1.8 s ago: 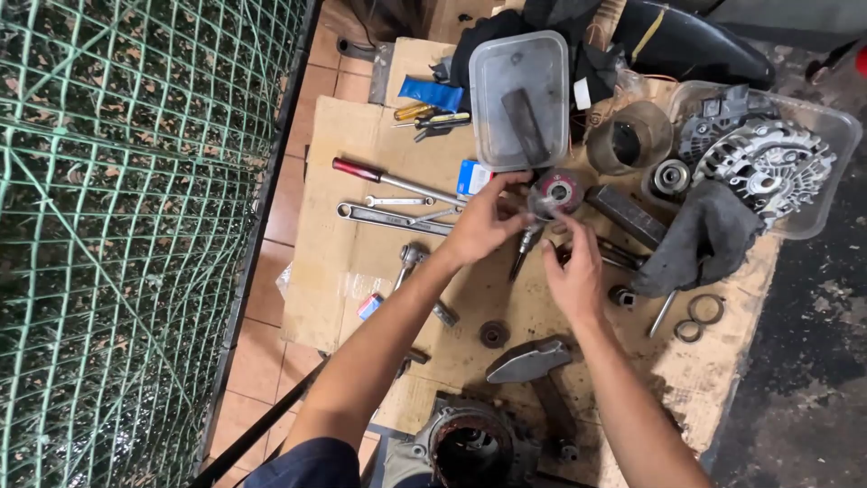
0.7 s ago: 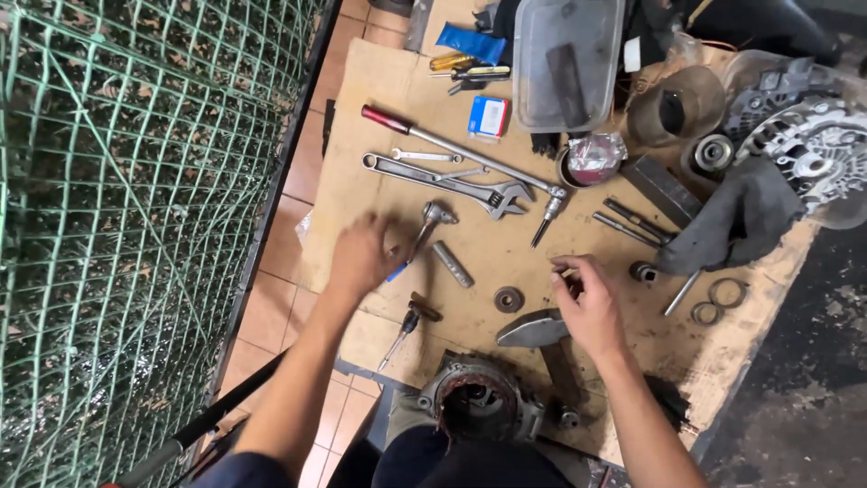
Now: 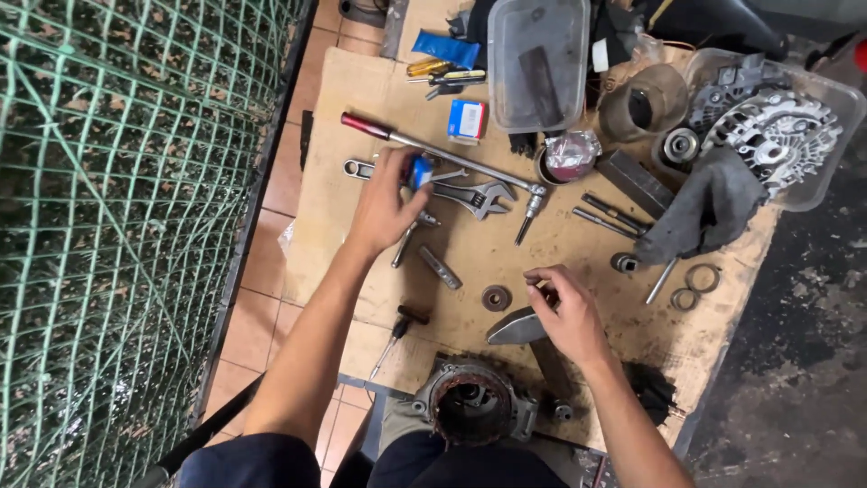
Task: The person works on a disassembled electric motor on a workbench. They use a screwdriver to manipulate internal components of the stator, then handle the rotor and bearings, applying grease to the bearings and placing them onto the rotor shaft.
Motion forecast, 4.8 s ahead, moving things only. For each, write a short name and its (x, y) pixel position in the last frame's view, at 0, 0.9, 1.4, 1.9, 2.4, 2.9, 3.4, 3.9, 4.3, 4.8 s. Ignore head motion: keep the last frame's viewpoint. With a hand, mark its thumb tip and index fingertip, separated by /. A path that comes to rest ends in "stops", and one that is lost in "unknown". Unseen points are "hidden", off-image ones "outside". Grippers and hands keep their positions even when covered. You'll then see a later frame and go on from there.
small blue SKF bearing box: (420, 172) (403, 147) (393, 250) (380, 248) stops
dark gray rag: (707, 206) (727, 196) (785, 256) (805, 305) (816, 318) (718, 199) (692, 209) stops
dark rectangular metal block: (635, 183) (635, 183) (635, 183) (640, 207) (617, 220) (619, 231) (640, 193) (628, 189) (627, 204) (627, 205)
small metal screw: (539, 283) hidden hidden hidden hidden hidden hidden (743, 295) (717, 340) (650, 371)
left hand: (430, 189)/(419, 151) (413, 164)/(406, 127) (418, 261)/(413, 217) (649, 182)/(658, 183) (633, 216)/(656, 211) (623, 232)/(652, 214) (647, 180)/(659, 177) (617, 197)/(651, 176) (619, 205)/(653, 186) (589, 241)/(626, 209)
right hand: (535, 287)/(528, 275) (667, 231)/(728, 196) (808, 294)/(823, 280) (821, 344)/(842, 330) (827, 357)/(851, 347) (715, 248)/(734, 220) (727, 281)/(725, 272) (735, 299)/(750, 296) (713, 345)/(722, 336) (648, 377)/(661, 369)

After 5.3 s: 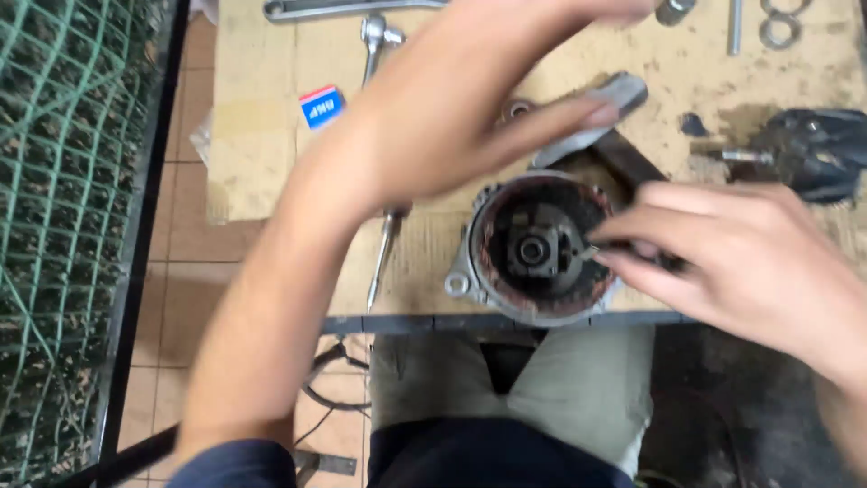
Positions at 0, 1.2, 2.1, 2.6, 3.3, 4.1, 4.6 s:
black and orange T-handle screwdriver: (392, 224) (392, 224) (392, 224) (353, 224) (617, 243) (607, 251) (619, 283)
stator housing with copper windings: (542, 248) (514, 293) (519, 300) stops
right hand: (601, 265)/(591, 237) (558, 287)/(565, 303) (543, 277)/(561, 303) (577, 287)/(548, 288) (582, 283)/(611, 284) (570, 280)/(589, 249) (583, 309)/(582, 268)

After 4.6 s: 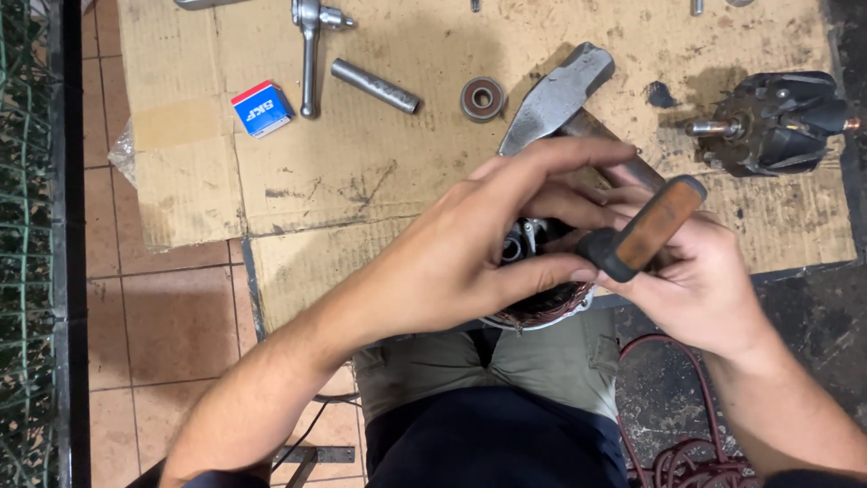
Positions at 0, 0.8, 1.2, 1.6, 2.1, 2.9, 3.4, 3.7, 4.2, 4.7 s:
black and orange T-handle screwdriver: (634, 240) (639, 271) (626, 251) (602, 248) (578, 246) (636, 254) (654, 255) (665, 255) (605, 365) (635, 283)
left hand: (598, 286)/(617, 151) (594, 285)/(624, 163) (589, 286)/(623, 150) (593, 290)/(627, 163) (619, 297)/(638, 176) (641, 332)/(639, 283) (655, 284)/(686, 290) (648, 387)/(634, 299) (705, 321)/(659, 269) (668, 345)/(647, 266)
right hand: (592, 275)/(590, 230) (574, 290)/(556, 239) (580, 287)/(567, 254) (591, 292)/(590, 245) (585, 289)/(619, 262) (590, 292)/(593, 234) (607, 284)/(592, 223) (599, 273)/(608, 227) (589, 273)/(587, 258) (586, 288)/(580, 247)

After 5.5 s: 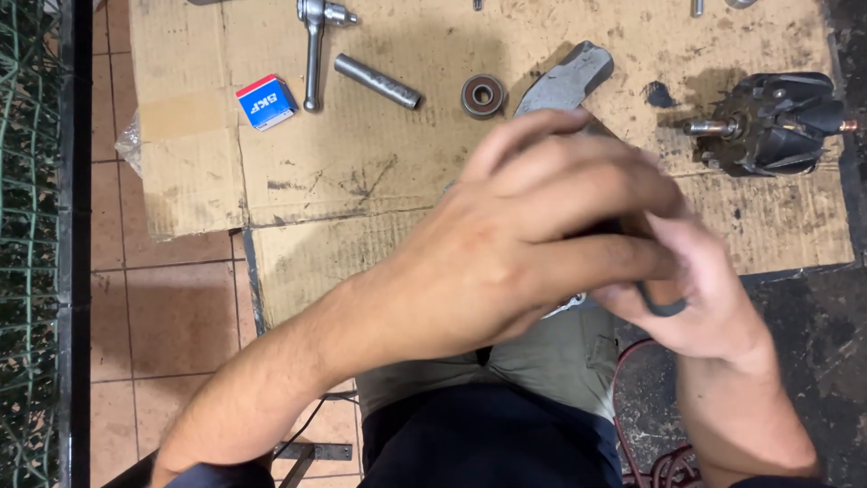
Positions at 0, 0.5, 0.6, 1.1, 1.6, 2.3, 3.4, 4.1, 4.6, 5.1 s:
black and orange T-handle screwdriver: (650, 278) (607, 224) (616, 229) (641, 278) (627, 243) (631, 255) (614, 264) (579, 264) (575, 263) (594, 249)
stator housing with copper windings: (565, 301) (565, 301) (565, 301) (565, 301) (565, 301) (565, 301) (565, 301) (526, 263) (515, 253) (519, 252)
left hand: (638, 276)/(660, 261) (628, 273)/(627, 262) (609, 292)/(619, 277) (608, 307)/(650, 275) (643, 297)/(620, 245) (643, 275)/(637, 267) (598, 245)/(635, 271) (540, 351)/(562, 233) (504, 339)/(487, 191) (520, 336)/(480, 199)
right hand: (602, 284)/(606, 230) (608, 278)/(598, 228) (599, 275)/(607, 253) (585, 281)/(632, 240) (591, 280)/(615, 261) (614, 288)/(627, 290) (608, 260)/(658, 145) (617, 285)/(583, 232) (566, 278)/(584, 227) (578, 260)/(620, 229)

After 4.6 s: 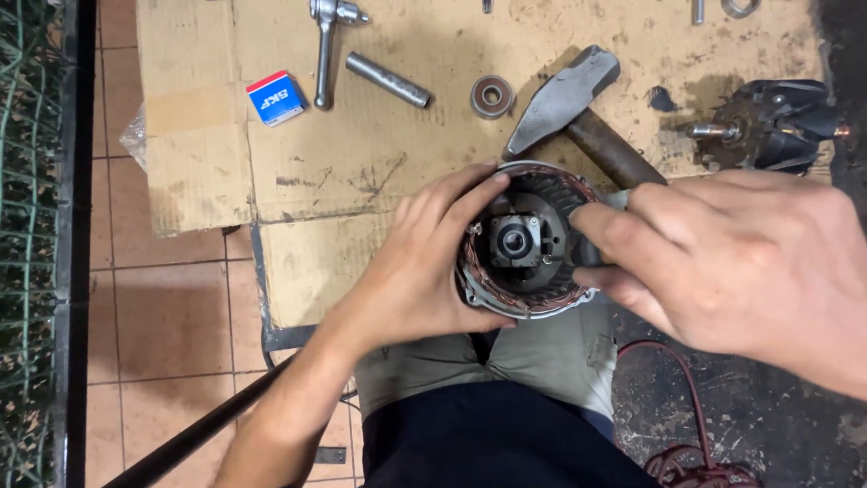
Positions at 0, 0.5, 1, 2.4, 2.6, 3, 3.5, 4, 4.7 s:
black and orange T-handle screwdriver: (591, 248) (609, 235) (620, 234) (574, 157) (562, 151) (552, 163) (555, 189) (540, 160) (518, 214)
left hand: (516, 327)/(503, 179) (532, 324)/(495, 187) (539, 326)/(497, 184) (553, 217)/(540, 183) (544, 208)/(532, 178) (542, 215)/(521, 186) (534, 220)/(514, 190) (485, 246)/(527, 165) (544, 327)/(494, 185)
right hand: (582, 264)/(601, 213) (594, 245)/(635, 215) (612, 241)/(655, 232) (579, 144)/(577, 120) (562, 145)/(559, 120) (553, 171)/(540, 133) (547, 203)/(527, 174) (529, 166)/(536, 138) (512, 228)/(523, 179)

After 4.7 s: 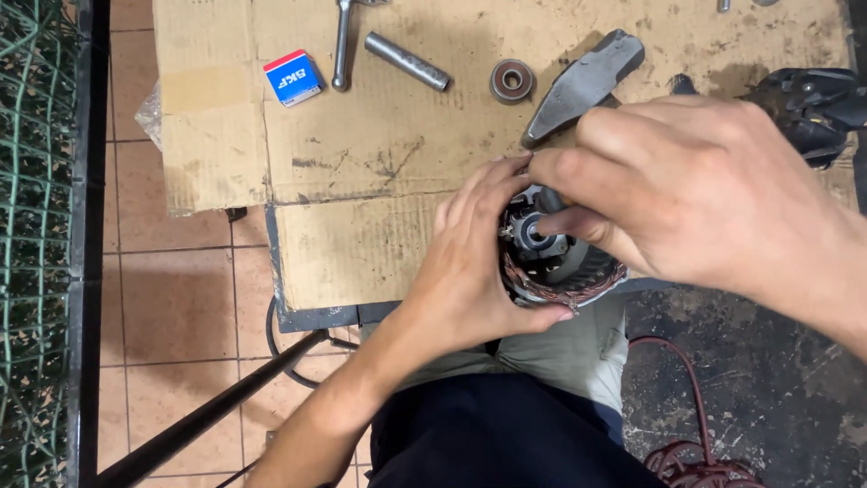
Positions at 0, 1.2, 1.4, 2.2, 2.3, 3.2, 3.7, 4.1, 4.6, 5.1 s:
black and orange T-handle screwdriver: (549, 199) (620, 146) (640, 148) (639, 185) (624, 175) (650, 178) (620, 211) (610, 205) (605, 200) (609, 185)
left hand: (566, 316)/(521, 171) (592, 214)/(604, 179) (617, 211)/(605, 185) (614, 217)/(611, 177) (605, 219)/(625, 158) (536, 320)/(561, 183) (525, 328)/(557, 192) (526, 320)/(555, 193) stops
right hand: (541, 214)/(556, 163) (607, 161)/(605, 132) (628, 155)/(621, 127) (629, 205)/(617, 171) (623, 196)/(612, 161) (651, 189)/(650, 153) (619, 230)/(612, 192) (599, 231)/(599, 185) (606, 212)/(593, 179) (614, 193)/(597, 163)

